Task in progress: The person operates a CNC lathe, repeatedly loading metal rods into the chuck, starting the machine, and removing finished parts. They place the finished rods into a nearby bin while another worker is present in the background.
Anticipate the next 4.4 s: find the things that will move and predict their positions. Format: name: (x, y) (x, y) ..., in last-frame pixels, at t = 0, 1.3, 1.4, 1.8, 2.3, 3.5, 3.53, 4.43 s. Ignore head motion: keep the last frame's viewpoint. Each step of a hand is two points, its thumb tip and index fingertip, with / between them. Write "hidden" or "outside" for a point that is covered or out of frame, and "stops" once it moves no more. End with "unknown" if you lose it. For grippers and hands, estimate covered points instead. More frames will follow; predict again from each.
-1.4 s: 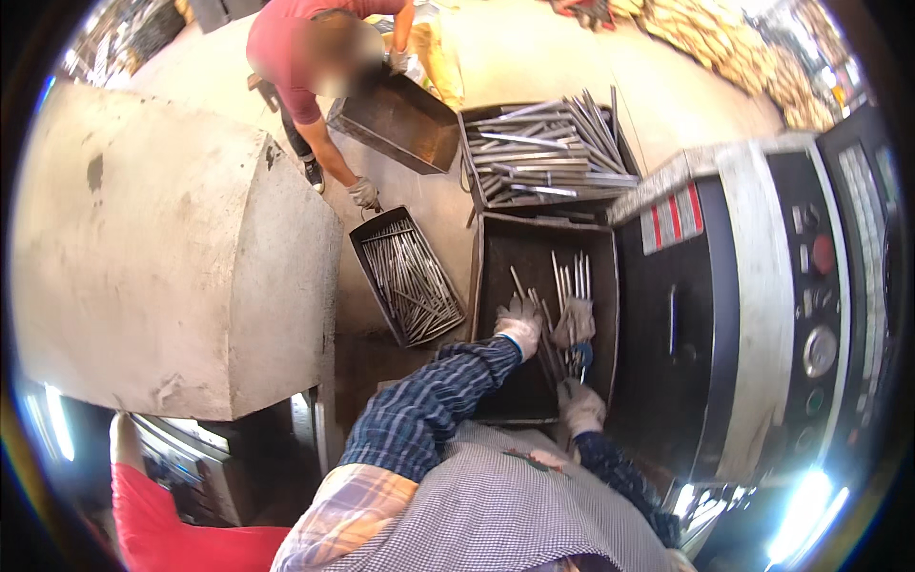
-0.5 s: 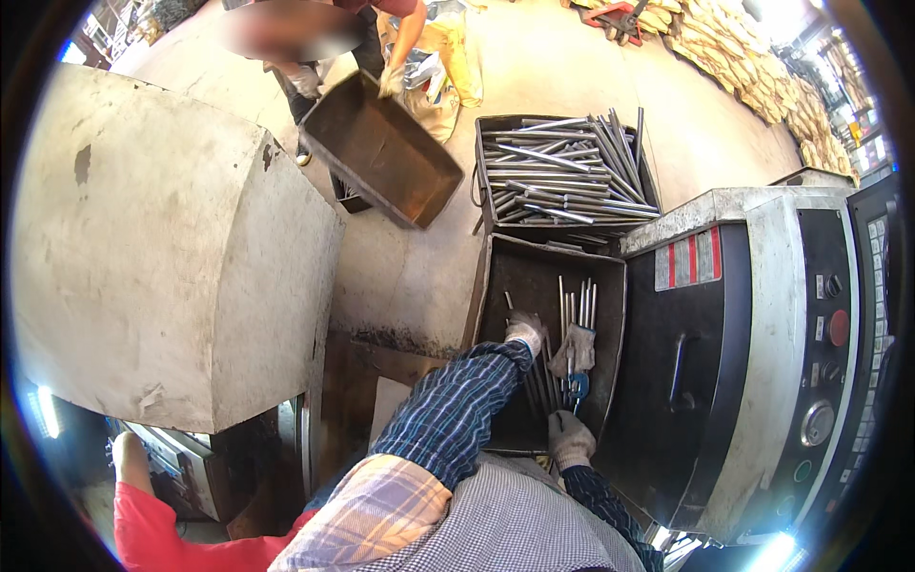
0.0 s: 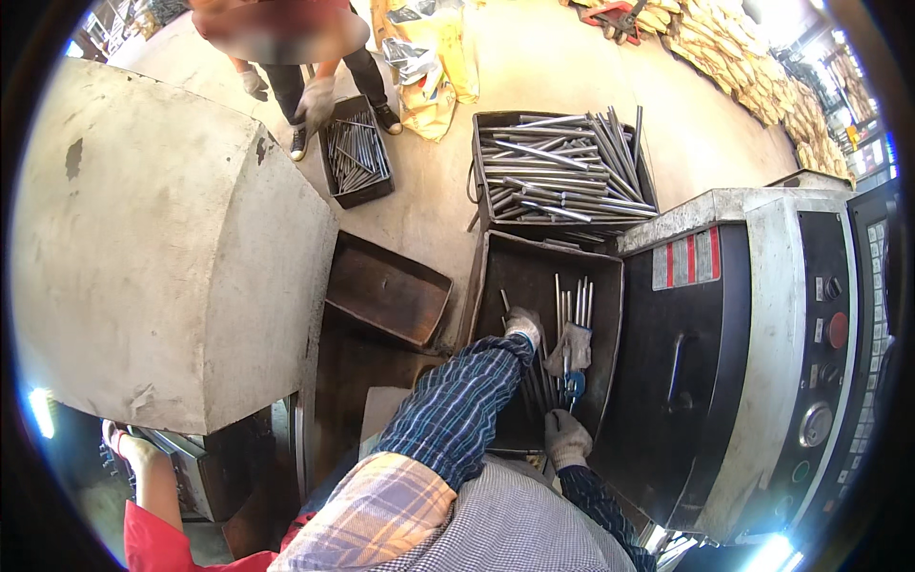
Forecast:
steel rod: (545, 383) (552, 389) (557, 421) (671, 570) outside outside stops
steel rod: hidden hidden hidden (758, 570) (735, 516) (740, 464) (739, 463) (760, 539)
left hand: (530, 332)/(527, 330) (543, 387)/(539, 385) (560, 431)/(558, 426) (725, 561)/(738, 563) (725, 526)/(744, 501) (740, 472)/(745, 460) (741, 467)/(745, 456) (752, 552)/(758, 555)
right hand: (548, 415)/(554, 412) (560, 433)/(566, 408) (553, 451)/(562, 419) (637, 570)/(641, 550) outside outside outside outside

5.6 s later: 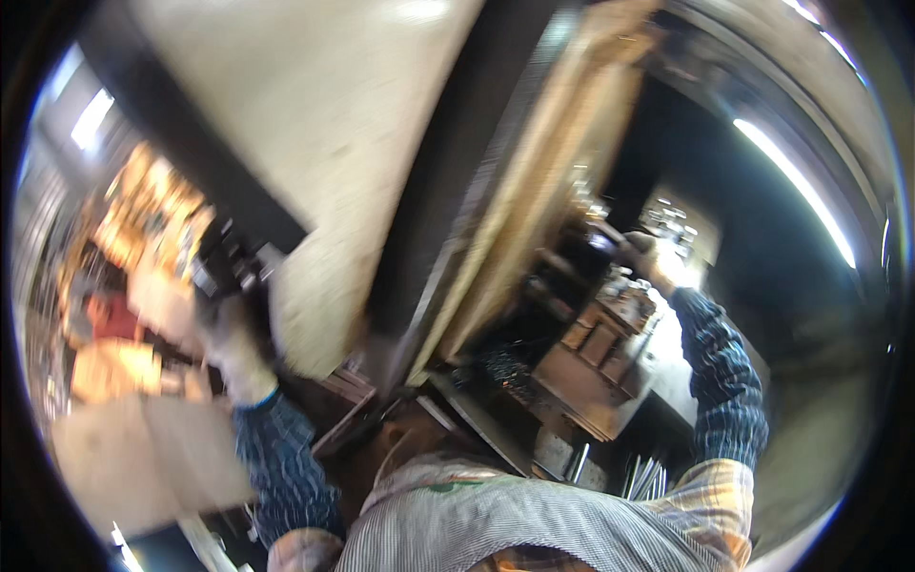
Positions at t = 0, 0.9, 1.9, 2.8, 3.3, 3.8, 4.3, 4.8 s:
steel rod: (212, 307) (248, 283) (276, 319) (253, 508) (310, 477) (312, 506) (273, 550) (236, 515)
left hand: (228, 284)/(210, 248) (257, 267)/(237, 243) (286, 338)/(256, 298) outside/(259, 562) (312, 546)/(301, 538) (330, 533)/(328, 527) (298, 557)/(300, 553) (249, 531)/(242, 524)
right hand: (623, 243)/(623, 240) (614, 223)/(623, 221) (471, 418)/(470, 343) (284, 495)/(284, 489) (332, 460)/(335, 450) (328, 453)/(325, 440) (351, 369)/(360, 361) (354, 373)/(364, 362)

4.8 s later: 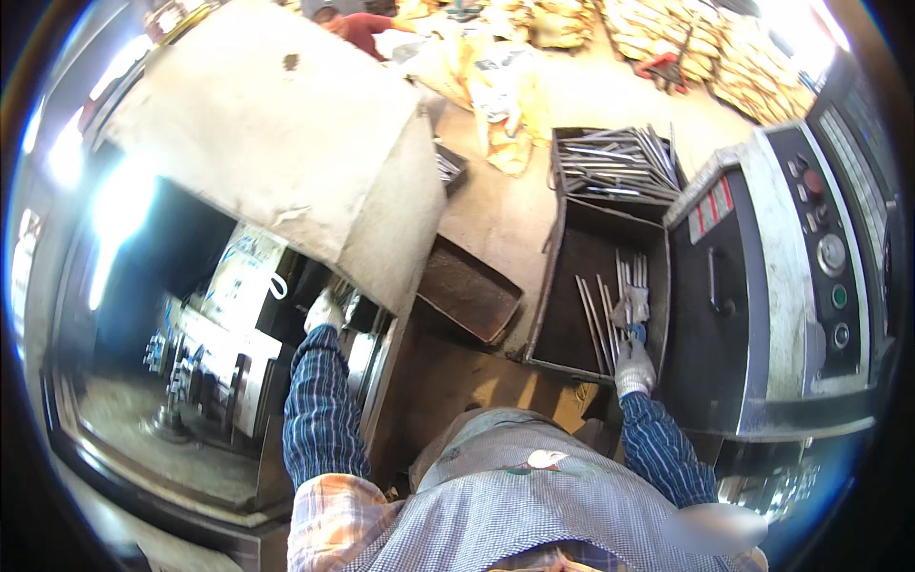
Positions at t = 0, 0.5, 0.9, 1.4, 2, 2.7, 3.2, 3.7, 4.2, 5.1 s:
steel rod: (337, 293) (339, 320) hidden hidden hidden hidden hidden hidden hidden hidden
steel rod: (589, 323) (589, 323) (589, 323) (577, 314) (559, 321) (593, 301) (598, 326) (584, 331) stops
left hand: (321, 313)/(319, 298) (356, 347)/(352, 336) (568, 334)/(584, 312) (588, 345)/(592, 338) (574, 352)/(574, 352) (599, 322)/(603, 308) (618, 318)/(620, 315) (562, 374)/(553, 343) (566, 350)/(554, 340) (561, 355)/(553, 342)
right hand: (621, 340)/(627, 339) (620, 346)/(627, 350) (617, 349)/(621, 357) (614, 351)/(619, 361) (612, 352)/(615, 364) (595, 351)/(628, 333) (598, 356)/(608, 352) stops

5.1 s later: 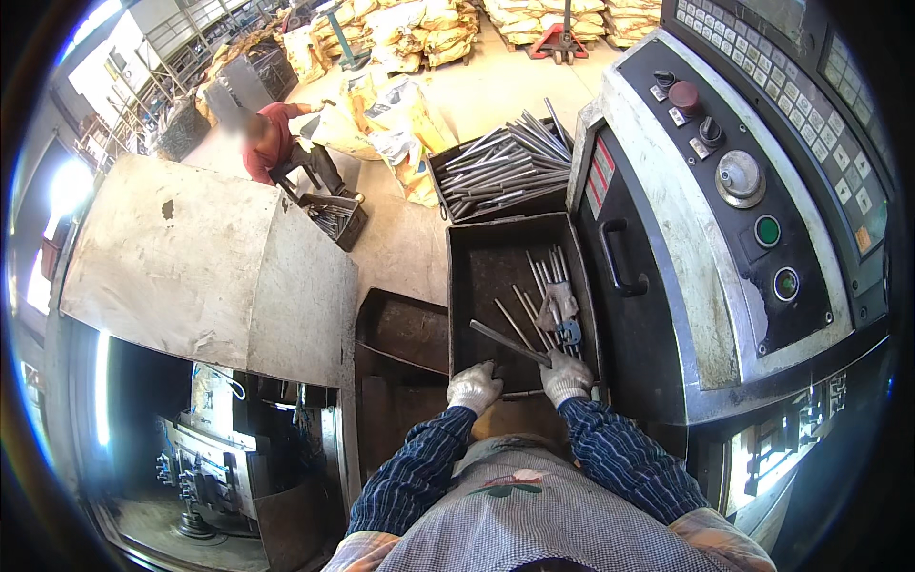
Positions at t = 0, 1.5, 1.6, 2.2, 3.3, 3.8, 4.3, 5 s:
steel rod: (515, 346) (601, 368) (625, 380) (812, 487) (810, 490) (827, 429) (844, 453) (802, 493)
left hand: (498, 378)/(491, 367) (491, 370)/(484, 355) (490, 368)/(485, 355) (476, 358)/(469, 336) (749, 439)/(767, 435) stops
right hand: (541, 365)/(553, 362) (576, 421)/(555, 416) (594, 438)/(569, 431) (789, 497)/(775, 478) (810, 478)/(802, 469) (826, 417)/(814, 424) (848, 428)/(841, 423) (812, 474)/(804, 465)

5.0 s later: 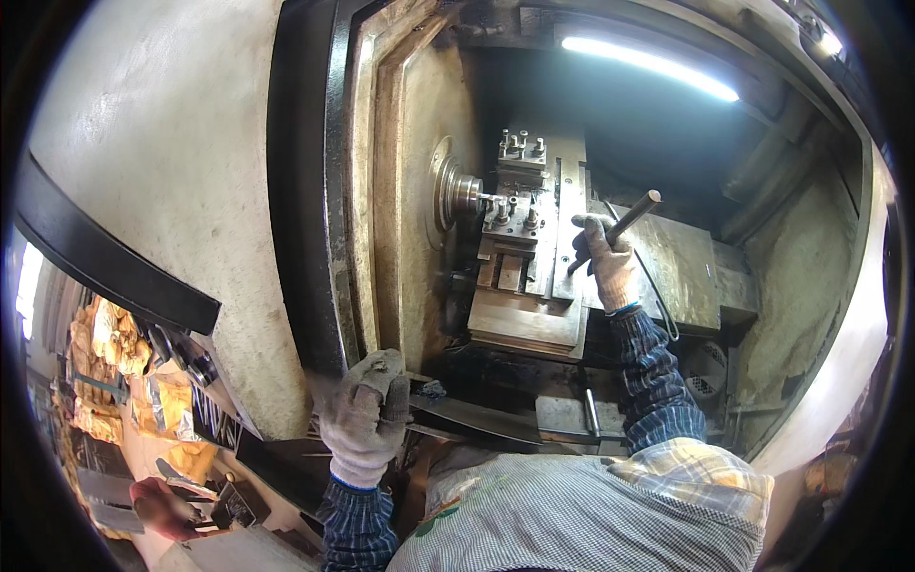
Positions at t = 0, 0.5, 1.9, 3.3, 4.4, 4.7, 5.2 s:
steel rod: (490, 197) (490, 197) (490, 197) (568, 185) (181, 408) (174, 365) (207, 343)
steel rod: (612, 233) (607, 225) (615, 232) (610, 258) (495, 196) (525, 197) hidden
left hand: (394, 380)/(393, 363) (391, 376)/(389, 360) (515, 289)/(515, 271) (615, 202)/(622, 185) (178, 391)/(168, 378) (192, 372)/(171, 351) (227, 343)/(181, 339)
right hand: (589, 220)/(577, 224) (583, 215)/(571, 220) (590, 221)/(578, 226) (583, 253)/(580, 254) (505, 202)/(505, 198) (569, 207)/(579, 206) (501, 175)/(506, 170)

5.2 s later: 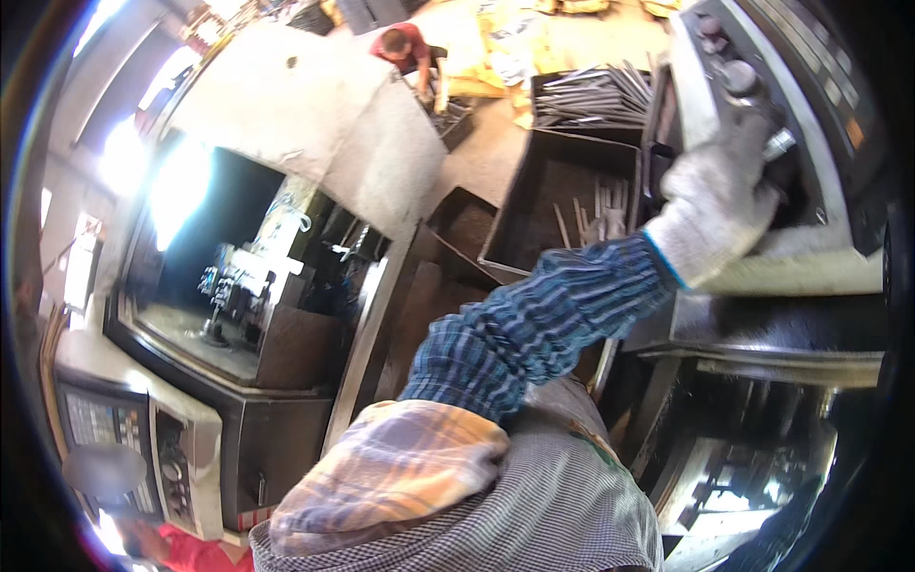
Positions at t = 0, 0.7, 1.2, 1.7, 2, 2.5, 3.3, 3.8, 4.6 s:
steel rod: (758, 154) (688, 210) (451, 224) (310, 259) (312, 249) (341, 253) hidden hidden hidden
steel rod: hidden (551, 240) (551, 240) (551, 240) (551, 240) (551, 240) (572, 243) (577, 253) (520, 204)
left hand: (765, 185)/(754, 116) (770, 228)/(778, 176) (481, 232)/(493, 194) (311, 253)/(315, 250) (308, 243)/(312, 242) (342, 261)/(348, 259) (359, 308)/(360, 307) (371, 311)/(376, 304) (372, 262)/(383, 263)
right hand: (814, 422)/(815, 425) (798, 447)/(816, 413) (584, 345)/(600, 299) (556, 295)/(576, 276) (536, 285)/(557, 266) (556, 311)/(578, 296) (572, 274)/(583, 273) (585, 285)/(598, 280) (532, 222)/(535, 238)

